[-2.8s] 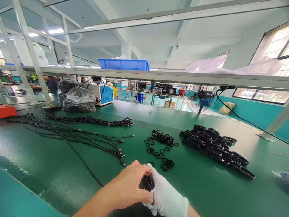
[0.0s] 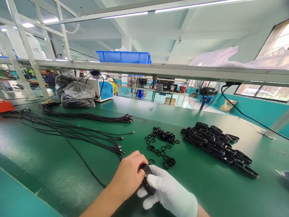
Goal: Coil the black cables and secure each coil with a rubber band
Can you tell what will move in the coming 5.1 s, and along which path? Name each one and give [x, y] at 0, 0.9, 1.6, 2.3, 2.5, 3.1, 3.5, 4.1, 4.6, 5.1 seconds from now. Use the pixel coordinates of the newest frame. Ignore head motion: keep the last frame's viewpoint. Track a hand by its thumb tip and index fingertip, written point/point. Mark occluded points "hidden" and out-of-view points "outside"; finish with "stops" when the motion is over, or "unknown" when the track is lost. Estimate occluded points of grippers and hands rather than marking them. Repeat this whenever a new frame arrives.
black cable: [147, 179] [147, 173] [144, 178] [145, 170] [150, 168] [142, 177] [143, 178] [147, 187] [149, 179] [149, 177]
black rubber band: hidden hidden hidden [146, 171] [151, 167] hidden hidden hidden [150, 177] [152, 178]
left hand: [138, 168]/[148, 170] [149, 176]/[144, 179] [136, 169]/[145, 168] [142, 165]/[145, 159] [137, 156]/[141, 157] [136, 169]/[146, 167] [136, 172]/[145, 171] [138, 173]/[146, 174] [139, 162]/[142, 163] [138, 163]/[142, 160]
right hand: [150, 173]/[140, 175] [141, 188]/[142, 173] [142, 195]/[135, 172] [143, 179]/[140, 169] [146, 178]/[147, 162] [136, 185]/[137, 177] [134, 188]/[136, 180] [146, 162]/[138, 178] [155, 182]/[142, 167] [150, 183]/[143, 169]

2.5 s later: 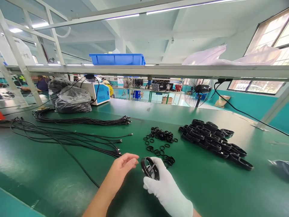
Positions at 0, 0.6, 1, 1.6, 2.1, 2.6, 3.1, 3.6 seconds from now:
black cable: [150, 169] [142, 179] [144, 180] [147, 189] [150, 181] [149, 178] [153, 180] [149, 181]
black rubber band: [150, 169] hidden hidden hidden [150, 179] [152, 179] [153, 180] hidden
left hand: [136, 159]/[140, 159] [136, 172]/[145, 169] [136, 175]/[145, 172] [139, 175]/[146, 176] [138, 164]/[141, 165] [137, 166]/[141, 162] [139, 167]/[141, 165] [137, 179]/[145, 171]
right hand: [146, 180]/[146, 163] [136, 188]/[137, 180] [134, 192]/[137, 183] [146, 164]/[138, 181] [155, 184]/[141, 170] [150, 185]/[143, 171] [163, 158]/[160, 149] [157, 177]/[152, 158]

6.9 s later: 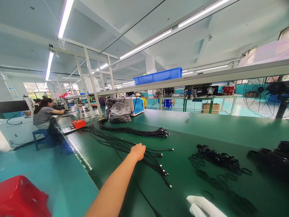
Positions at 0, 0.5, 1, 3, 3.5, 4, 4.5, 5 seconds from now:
black cable: [141, 153] [142, 144] [190, 181] [243, 198] outside [232, 207] outside outside
left hand: [145, 153]/[145, 149] [146, 146]/[145, 142] [172, 166]/[180, 169] [183, 210]/outside [206, 191]/[204, 198] unknown

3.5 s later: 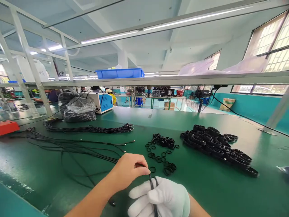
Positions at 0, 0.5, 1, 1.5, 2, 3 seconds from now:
black cable: [153, 188] [157, 174] [156, 185] [152, 195] [151, 186] [146, 205]
right hand: [155, 196]/[135, 191] [154, 169]/[148, 166] [158, 180]/[147, 174] [146, 195]/[135, 195] [152, 177]/[142, 170] [138, 195]/[130, 207]

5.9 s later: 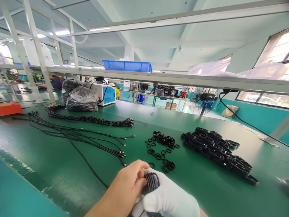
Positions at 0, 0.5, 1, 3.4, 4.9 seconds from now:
black cable: [151, 183] [149, 183] [147, 190] [150, 182] [157, 174]
left hand: [143, 176]/[151, 174] [145, 179]/[145, 179] [136, 183]/[147, 182] [151, 199]/[153, 181] [142, 170]/[147, 159]
right hand: [141, 208]/[133, 190] [140, 209]/[137, 201] [137, 215]/[140, 208] [141, 202]/[146, 161] [155, 193]/[143, 169]

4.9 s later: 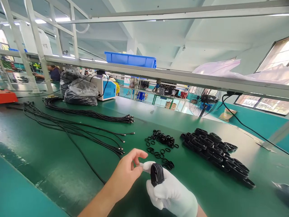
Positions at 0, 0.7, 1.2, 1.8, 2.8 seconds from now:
black cable: [157, 175] [147, 171] [147, 172] [145, 175] [149, 173]
left hand: [141, 169]/[147, 159] [150, 160]/[145, 159] [150, 173]/[144, 176] [137, 171]/[145, 164] [141, 176]/[142, 185]
right hand: [155, 194]/[143, 168] [142, 179]/[143, 160] [143, 184]/[141, 174] [140, 195]/[138, 176] [143, 188]/[140, 174]

